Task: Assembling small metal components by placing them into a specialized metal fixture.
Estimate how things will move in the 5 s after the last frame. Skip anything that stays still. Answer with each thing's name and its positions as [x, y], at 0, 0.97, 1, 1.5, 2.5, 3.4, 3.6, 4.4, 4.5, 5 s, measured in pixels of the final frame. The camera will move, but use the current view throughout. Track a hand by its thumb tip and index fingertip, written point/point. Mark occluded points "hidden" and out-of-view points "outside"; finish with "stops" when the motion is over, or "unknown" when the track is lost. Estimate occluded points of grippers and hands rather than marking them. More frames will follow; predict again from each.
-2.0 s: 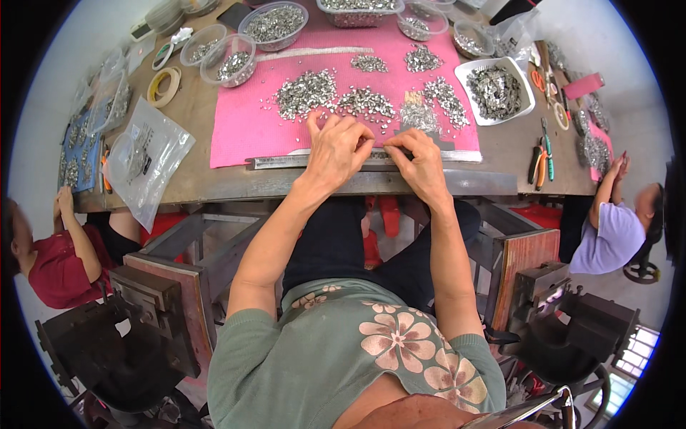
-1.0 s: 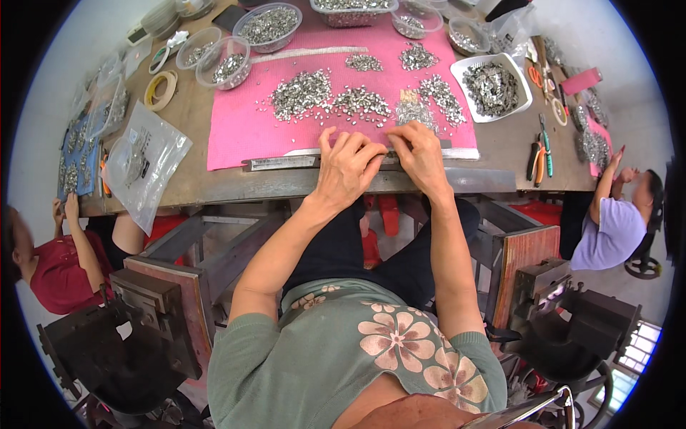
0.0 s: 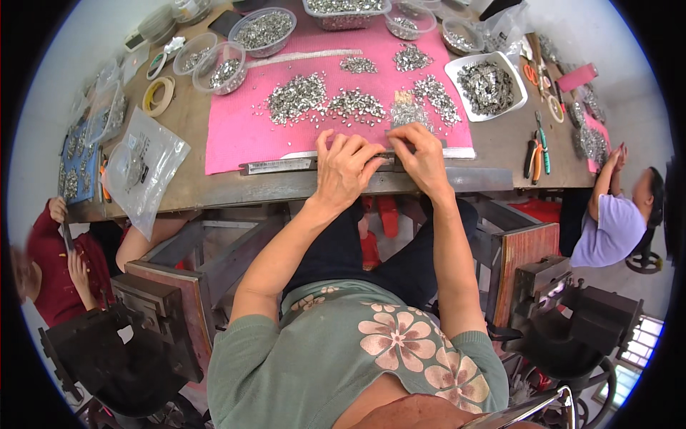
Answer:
dark metal fixture: [386, 165] [386, 165] [386, 165] [386, 165] [386, 165] [363, 164] [366, 161] [377, 169] [377, 169] [363, 170]
long silver metal bar: [282, 165] [282, 165] [282, 165] [282, 165] [282, 165] [282, 166] [279, 170] [374, 164] [372, 163] [363, 164]
left hand: [381, 161]/[378, 150] [377, 156]/[374, 151] [376, 156]/[374, 150] [372, 151]/[371, 145] [374, 154]/[375, 146] [260, 176]/[252, 159] [266, 184]/[256, 161] [366, 176]/[369, 155] [366, 167]/[368, 143] [363, 69]/[362, 61]
right hand: [392, 141]/[391, 134] [393, 157]/[396, 151] [394, 157]/[396, 150] [387, 158]/[391, 149] [391, 161]/[390, 152] [397, 158]/[398, 148] [416, 153]/[418, 143] [410, 168]/[409, 162] [417, 136]/[417, 130] [404, 75]/[407, 70]

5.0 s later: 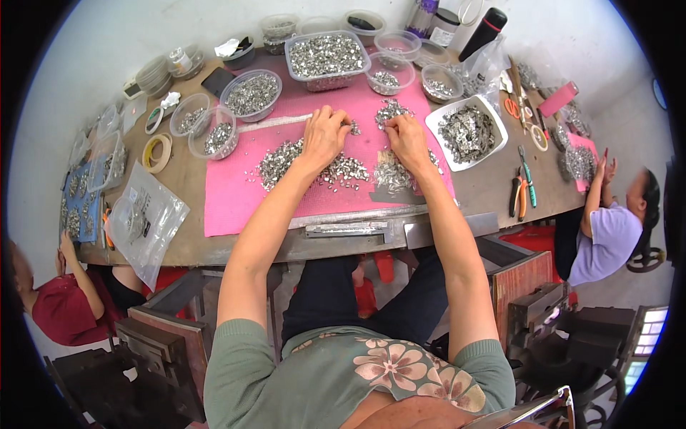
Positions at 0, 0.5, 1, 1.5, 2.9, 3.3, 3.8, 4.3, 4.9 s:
dark metal fixture: [347, 233] [347, 233] [347, 233] [347, 233] [376, 231] [367, 232] stops
long silver metal bar: [346, 227] [346, 227] [346, 227] [346, 227] [346, 227] [367, 227] stops
left hand: [348, 128]/[347, 120] [341, 113]/[338, 112] [349, 198]/[347, 196] [352, 202]/[352, 198] [368, 226]/[368, 222] [364, 233]/[368, 212] stops
right hand: [387, 129]/[389, 125] [392, 131]/[393, 128] [371, 198]/[375, 196] [368, 201]/[369, 196] [392, 219]/[392, 215] [380, 226]/[382, 220] stops

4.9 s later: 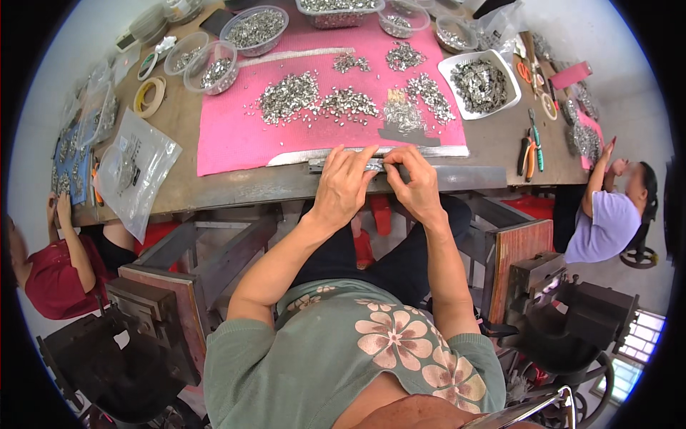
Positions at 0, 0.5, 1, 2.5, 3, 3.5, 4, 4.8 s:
dark metal fixture: [373, 169] [372, 170] [354, 170] [354, 170] [354, 170] [354, 170] [366, 169] [360, 170]
long silver metal bar: [373, 164] [372, 165] [353, 165] [353, 165] [353, 165] [353, 165] [365, 164] [360, 164]
left hand: [370, 173]/[375, 145] [369, 173]/[374, 147] [348, 72]/[346, 58] [348, 136]/[349, 135] [368, 160]/[368, 156] [369, 168]/[372, 160] [362, 174]/[366, 142] [343, 163]/[348, 146]
right hand: [389, 167]/[390, 160] [387, 176]/[385, 165] [378, 78]/[378, 72] [376, 143]/[376, 139] [378, 140]/[381, 137] [377, 137]/[377, 133] [380, 162]/[380, 156] [381, 173]/[376, 164]

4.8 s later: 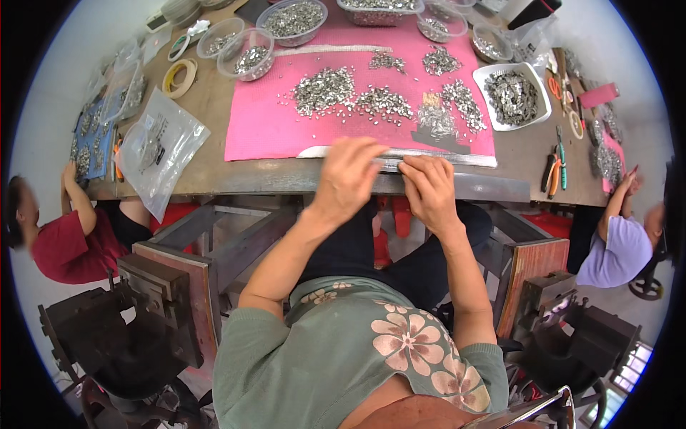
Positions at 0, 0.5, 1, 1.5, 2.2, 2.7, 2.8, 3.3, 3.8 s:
thin grey strip: hidden [421, 138] [424, 144] [427, 142] [416, 146] [399, 159] [399, 159] [399, 159] [393, 158]
left hand: [372, 162]/[378, 145] [309, 127]/[309, 121] [413, 148]/[420, 127] [405, 135]/[407, 129] [407, 141]/[405, 135] [406, 137]/[405, 132] stops
right hand: [408, 176]/[405, 166] [430, 144]/[428, 130] [427, 158]/[423, 143] [443, 152]/[443, 144] [423, 142]/[427, 138] [413, 165]/[418, 164] stops

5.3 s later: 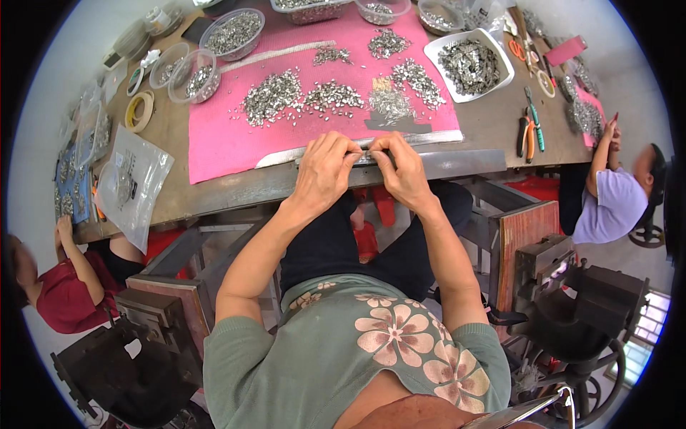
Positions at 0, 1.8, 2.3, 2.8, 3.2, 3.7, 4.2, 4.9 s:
left hand: [355, 156]/[354, 151] [307, 136]/[309, 120] [280, 86]/[277, 80] [285, 83]/[283, 80] [268, 82]/[267, 81] [274, 104]/[277, 99] [291, 131]/[290, 125] [271, 128]/[269, 123]
right hand: [376, 153]/[378, 149] [369, 137]/[366, 133] [294, 84]/[297, 82] [297, 81]/[298, 78] [312, 111]/[314, 110] [319, 133]/[317, 129] [322, 134]/[323, 128] [334, 161]/[335, 156]

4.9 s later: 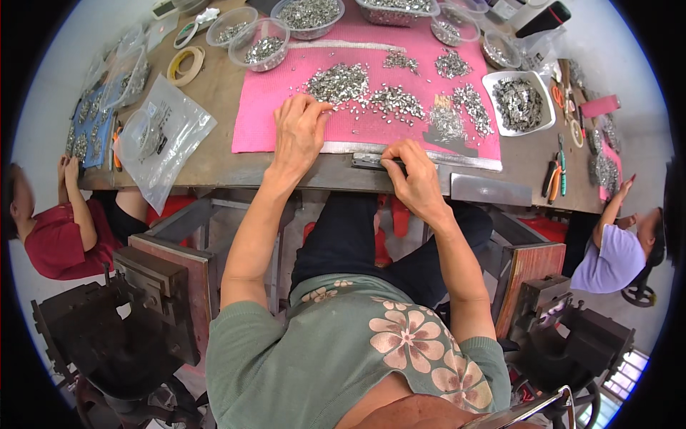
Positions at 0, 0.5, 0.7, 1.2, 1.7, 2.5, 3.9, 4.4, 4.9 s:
left hand: [328, 115]/[328, 109] [357, 136]/[351, 132] [356, 133]/[353, 130] [349, 133]/[351, 130] [359, 144]/[359, 139] [369, 161]/[368, 156] [318, 114]/[315, 112] [323, 131]/[323, 126] [327, 132]/[324, 128]
right hand: [386, 162]/[389, 158] [386, 150]/[387, 145] [377, 95]/[378, 92] [354, 74]/[355, 74] [388, 135]/[391, 132] [395, 137]/[391, 131] [393, 160]/[395, 155] [387, 163]/[389, 160] [318, 93]/[313, 83]

